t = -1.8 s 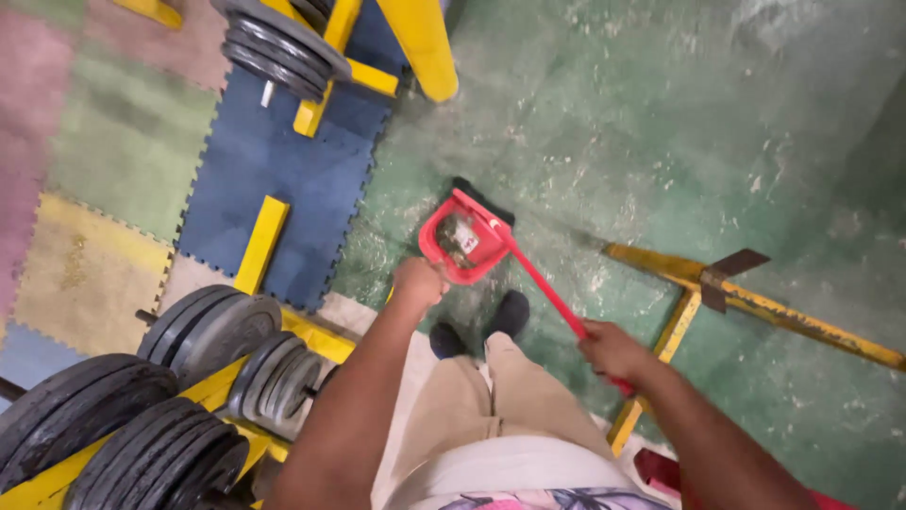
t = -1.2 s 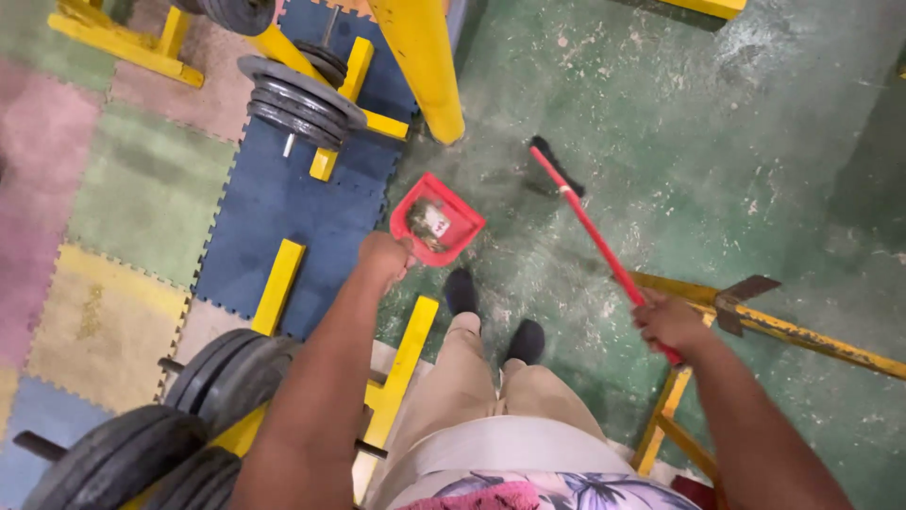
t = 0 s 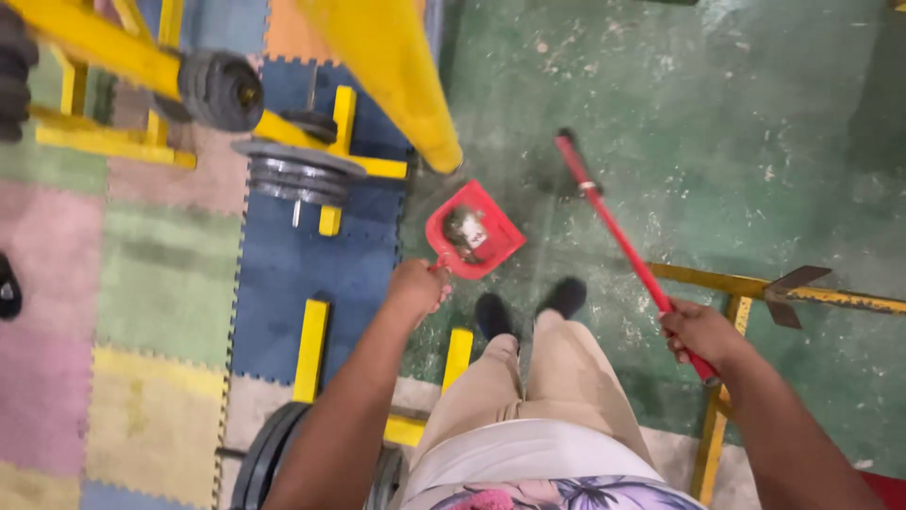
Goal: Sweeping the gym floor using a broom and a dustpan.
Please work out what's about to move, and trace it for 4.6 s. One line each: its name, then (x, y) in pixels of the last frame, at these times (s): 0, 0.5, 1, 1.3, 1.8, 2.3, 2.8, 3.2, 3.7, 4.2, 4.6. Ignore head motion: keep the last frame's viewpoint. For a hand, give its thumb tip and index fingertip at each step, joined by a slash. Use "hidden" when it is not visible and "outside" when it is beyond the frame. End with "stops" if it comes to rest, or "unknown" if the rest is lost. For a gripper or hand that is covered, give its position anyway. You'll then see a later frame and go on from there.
red long-handled dustpan: (473, 234) (560, 161) (606, 140) (698, 112) (742, 103) (822, 109) (774, 176) (687, 233) (667, 299) (668, 368) (647, 442)
red broom with black bristles: (619, 238) (719, 215) (712, 188) (863, 193) (761, 179) outside (823, 207) (743, 282) (637, 355) (593, 404) (532, 453)
left hand: (449, 267)/(447, 282) (548, 206)/(536, 213) (572, 162)/(564, 174) (646, 135)/(639, 147) (717, 130)/(711, 140) (746, 101)/(732, 110) (769, 78)/(750, 77) (724, 132)/(714, 122) (693, 236)/(682, 224) (678, 309)/(668, 298) (650, 379)/(646, 369)
right hand: (664, 318)/(658, 313) (692, 270)/(690, 273) (742, 265)/(731, 260) (823, 247)/(821, 251) (765, 259)/(757, 258) (878, 252)/(859, 251) (756, 254)/(748, 250) (673, 311)/(668, 306) (588, 330)/(585, 333) (544, 354)/(541, 366) (489, 413)/(490, 409)

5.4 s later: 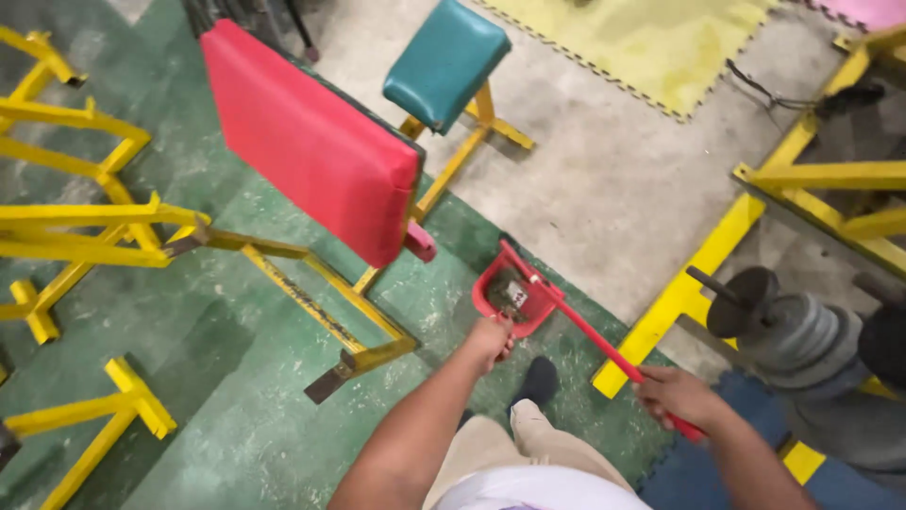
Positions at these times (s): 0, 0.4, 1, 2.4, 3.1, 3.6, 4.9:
red long-handled dustpan: (512, 296) (540, 262) (559, 179) (653, 76) (680, 55) (682, 54) outside
red broom with black bristles: (583, 326) (630, 271) (708, 192) (759, 101) (739, 89) (733, 119) outside
left hand: (511, 320)/(510, 325) (528, 281)/(529, 291) (541, 211)/(538, 220) (617, 106)/(615, 115) (673, 71)/(675, 82) (672, 77)/(674, 88) (589, 28)/(590, 39)
right hand: (634, 387)/(628, 381) (656, 360)/(657, 362) (696, 252)/(696, 255) (776, 160)/(770, 166) (800, 130)/(786, 138) (750, 176)/(749, 177) (702, 16)/(703, 23)

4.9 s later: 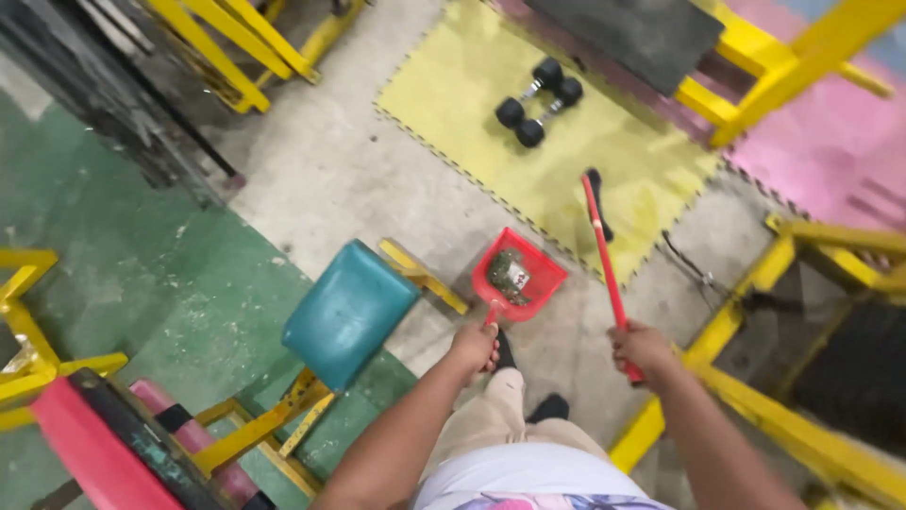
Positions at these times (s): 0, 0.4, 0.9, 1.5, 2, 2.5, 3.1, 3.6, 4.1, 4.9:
red long-handled dustpan: (515, 276) (461, 260) (439, 209) (434, 191) (417, 168) (441, 157) (428, 65) (387, 42) (371, 33) (352, 35)
red broom with black bristles: (606, 262) (535, 274) (526, 202) (500, 134) (480, 102) (498, 99) outside outside (442, 35) (403, 26)
left hand: (496, 326)/(496, 341) (456, 297)/(459, 312) (435, 251)/(444, 261) (433, 215)/(442, 223) (425, 201)/(434, 206) (414, 181)/(421, 183) (384, 112)/(390, 115) (360, 83)/(366, 89) (356, 74)/(362, 82) (344, 68)/(346, 75)
right hand: (608, 337)/(611, 339) (574, 334)/(576, 334) (578, 262)/(581, 266) (561, 158)/(569, 159) (527, 138)/(533, 142) (556, 106)/(556, 113) (551, 33)/(551, 33) (524, 33)/(527, 36) (461, 77)/(469, 81) (445, 42)/(450, 48)

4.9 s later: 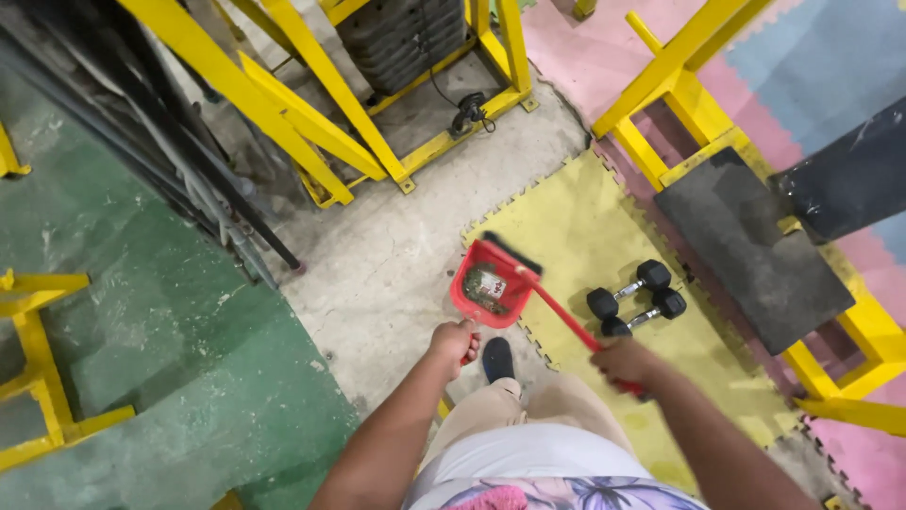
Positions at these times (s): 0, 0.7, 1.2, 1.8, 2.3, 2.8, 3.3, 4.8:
red long-handled dustpan: (491, 286) (454, 223) (436, 194) (436, 184) (437, 185) (414, 212) (345, 258) (299, 285)
red broom with black bristles: (552, 305) (569, 206) (590, 146) (572, 143) (501, 202) (553, 153) (464, 234) (383, 221)
left hand: (473, 320)/(473, 332) (423, 278)/(427, 288) (421, 224)/(429, 240) (422, 213)/(428, 226) (429, 212)/(436, 222) (386, 266)/(392, 276) (349, 296)/(350, 307) (288, 329)/(292, 353)
right hand: (597, 358)/(599, 362) (612, 267)/(613, 270) (625, 221)/(619, 216) (638, 185)/(629, 186) (553, 233)/(548, 228) (609, 183)/(605, 181) (514, 291)/(510, 289) (426, 266)/(425, 267)

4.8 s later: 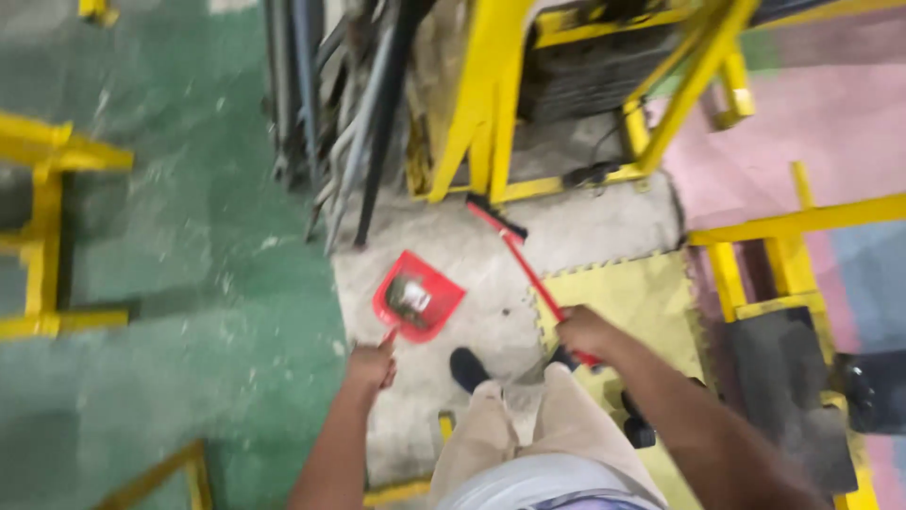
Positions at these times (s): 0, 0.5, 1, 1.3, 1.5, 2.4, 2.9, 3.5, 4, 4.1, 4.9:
red long-handled dustpan: (416, 297) (468, 295) (530, 284) (549, 282) (547, 279) (530, 279) (533, 280) (522, 279) (555, 291) (566, 287) (700, 327)
red broom with black bristles: (529, 272) (558, 326) (642, 342) (633, 353) (628, 357) (557, 366) (627, 402) (573, 362) (615, 386) (613, 387) (730, 423)
left hand: (390, 337)/(388, 364) (420, 334)/(420, 349) (469, 308)/(465, 326) (481, 297)/(475, 314) (480, 288)/(473, 300) (475, 294)/(468, 301) (477, 297)/(470, 306) (483, 294)/(477, 304) (518, 284)/(515, 294) (526, 285)/(522, 293) (641, 312)/(632, 317)
right hand: (560, 335)/(556, 335) (588, 370)/(589, 372) (643, 401)/(645, 411) (622, 402)/(624, 415) (602, 418)/(606, 422) (539, 430)/(539, 433) (594, 447)/(589, 445) (560, 433)/(558, 431) (579, 433)/(581, 438) (583, 432)/(584, 435) (701, 460)/(699, 465)

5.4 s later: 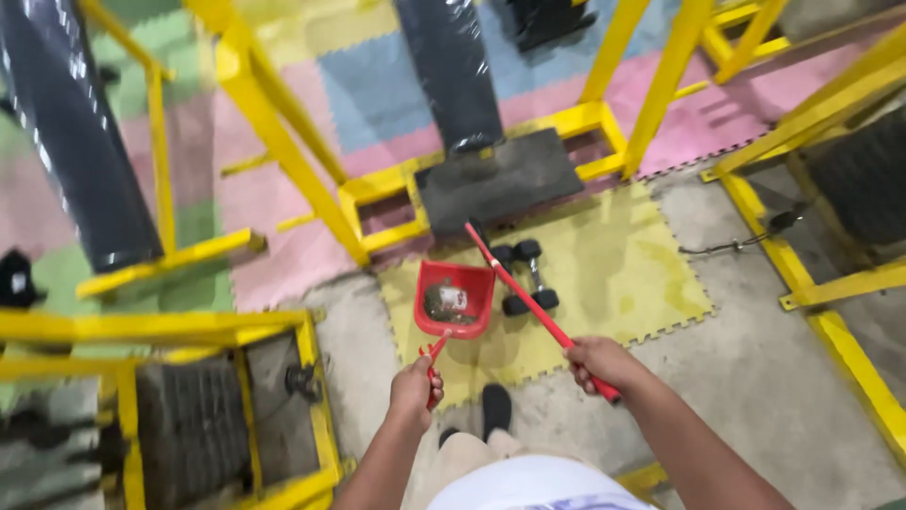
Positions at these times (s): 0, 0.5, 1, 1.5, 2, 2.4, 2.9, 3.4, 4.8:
red long-handled dustpan: (453, 300) (495, 247) (563, 233) (627, 234) (689, 226) (695, 242) (697, 238) (707, 239) (743, 212)
red broom with black bristles: (529, 302) (599, 304) (630, 330) (694, 321) (781, 312) (806, 318) (792, 296) (803, 297) (837, 284)
left hand: (426, 356)/(430, 367) (467, 287)/(468, 300) (513, 260)/(512, 271) (578, 246)/(577, 254) (640, 243)/(638, 250) (659, 255)/(659, 260) (680, 267)/(675, 276) (689, 265)/(684, 274) (697, 223)/(696, 230)
right hand: (565, 352)/(569, 356) (611, 350)/(614, 355) (634, 379)/(633, 385) (705, 361)/(702, 371) (793, 361)/(793, 362) (812, 367)/(815, 363) (790, 345)/(790, 347) (841, 362)/(826, 348) (846, 345)/(845, 345)

